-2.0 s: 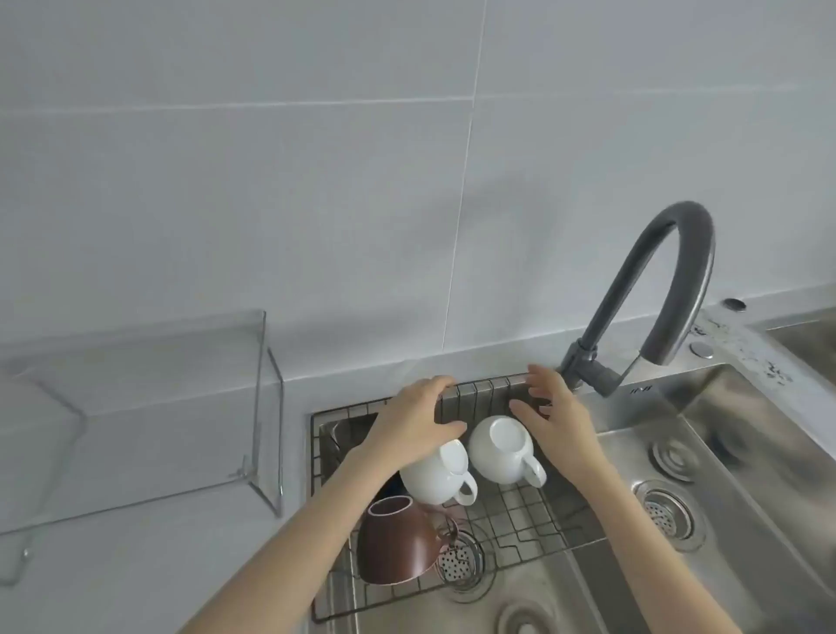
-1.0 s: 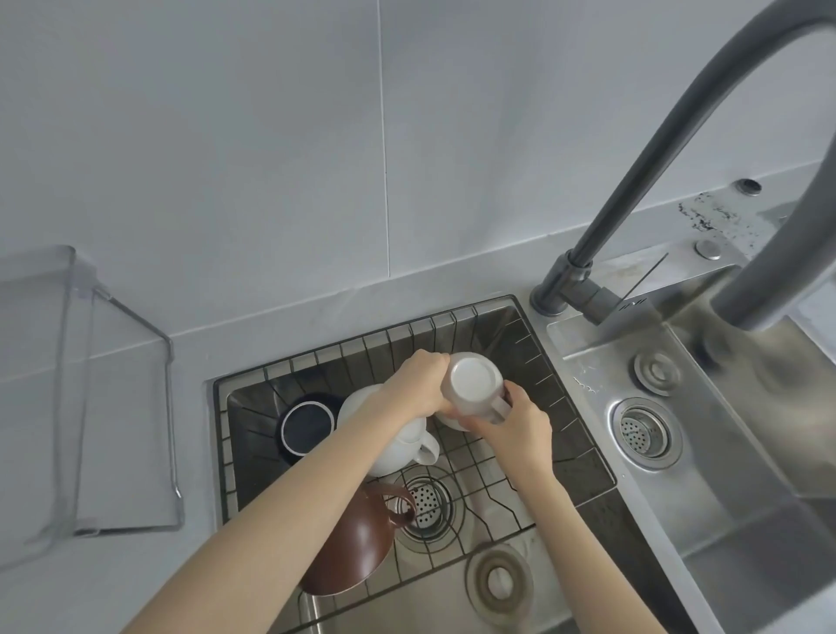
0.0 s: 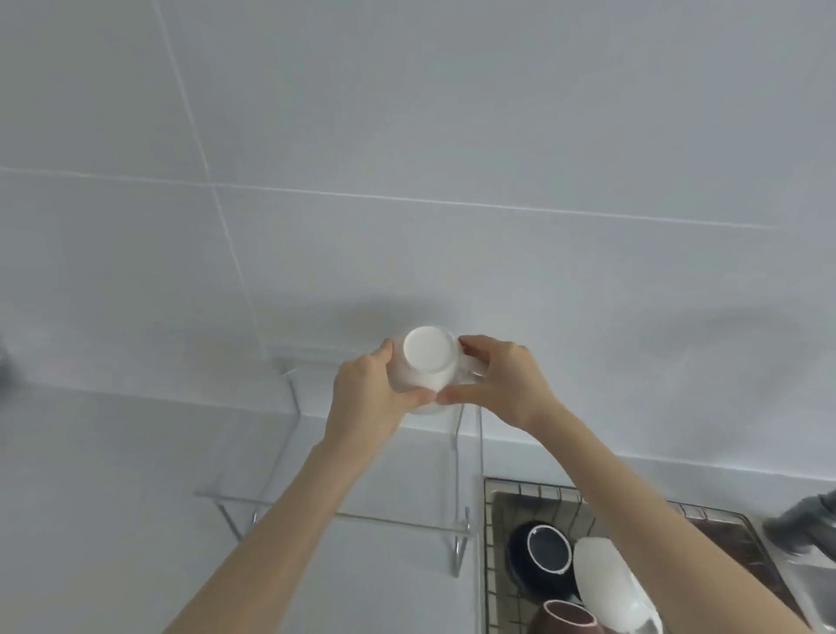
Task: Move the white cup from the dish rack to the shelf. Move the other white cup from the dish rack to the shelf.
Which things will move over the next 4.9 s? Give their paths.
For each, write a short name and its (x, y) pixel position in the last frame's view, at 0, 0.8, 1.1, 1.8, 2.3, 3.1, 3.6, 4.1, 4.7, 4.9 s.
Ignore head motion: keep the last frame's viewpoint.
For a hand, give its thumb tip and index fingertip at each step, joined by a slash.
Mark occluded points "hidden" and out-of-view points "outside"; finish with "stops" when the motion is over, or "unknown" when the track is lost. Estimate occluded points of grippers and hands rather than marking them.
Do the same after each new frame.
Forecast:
white cup: (426, 366) (301, 374) stops
white cup: (611, 584) (611, 584) (611, 584) (611, 584) (614, 585) (624, 530) (461, 374) (420, 388) (423, 393) (427, 394)
left hand: (441, 391)/(405, 357) (307, 388)/(282, 373) (305, 386)/(280, 376) (505, 434)/(490, 390) (627, 602)/(608, 537) (630, 556)/(605, 478) (463, 406)/(448, 369) (428, 409)/(416, 373) (430, 415)/(417, 380) (439, 405)/(406, 348)
right hand: (433, 403)/(452, 358) (308, 396)/(321, 367) (306, 394)/(319, 369) (530, 379)/(524, 356) (652, 599)/(664, 569) (645, 559)/(655, 511) (470, 389)/(495, 369) (415, 393)/(459, 385) (414, 396)/(455, 391) (435, 367)/(455, 384)

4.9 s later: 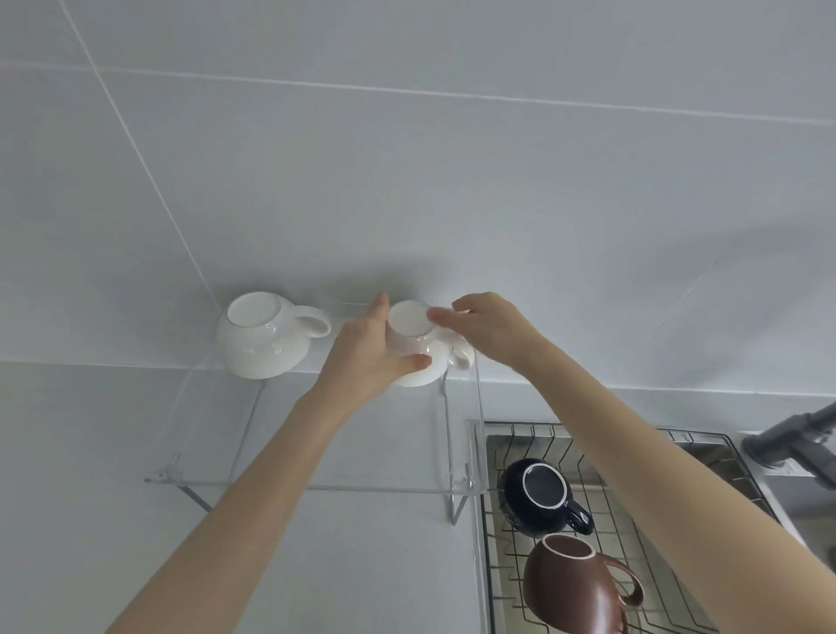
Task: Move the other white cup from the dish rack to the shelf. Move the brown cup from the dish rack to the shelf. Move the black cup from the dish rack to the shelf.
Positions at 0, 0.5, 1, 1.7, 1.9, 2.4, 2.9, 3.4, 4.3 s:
brown cup: (573, 584) (576, 586) (561, 581) (468, 386) (368, 370) (235, 414) (237, 416) (229, 418) (229, 418)
left hand: (432, 356)/(388, 291) (611, 585)/(580, 530) (602, 613)/(572, 567) (504, 445)/(477, 371) (366, 425)/(358, 339) (209, 471)/(200, 369) (216, 474)/(200, 367) (547, 508)/(543, 449) (558, 517)/(529, 457)
right hand: (427, 312)/(449, 330) (627, 511)/(606, 508) (612, 558)/(601, 576) (539, 370)/(530, 377) (423, 358)/(414, 364) (256, 413)/(250, 412) (254, 424)/(254, 415) (590, 430)/(572, 416) (585, 522)/(585, 514)

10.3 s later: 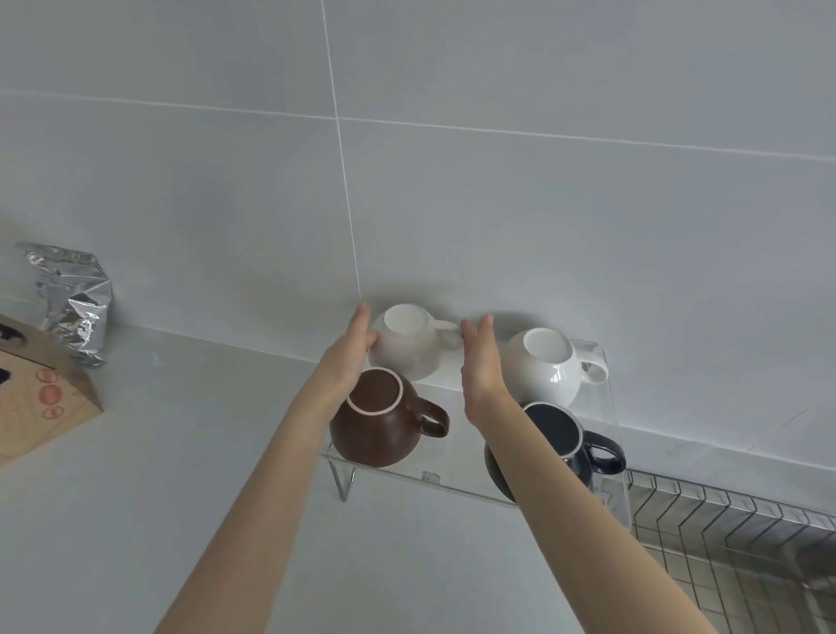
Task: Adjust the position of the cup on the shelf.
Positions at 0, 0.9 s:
left hand: (366, 305)/(380, 332) (390, 299)/(386, 321)
right hand: (485, 315)/(465, 317) (472, 336)/(467, 325)

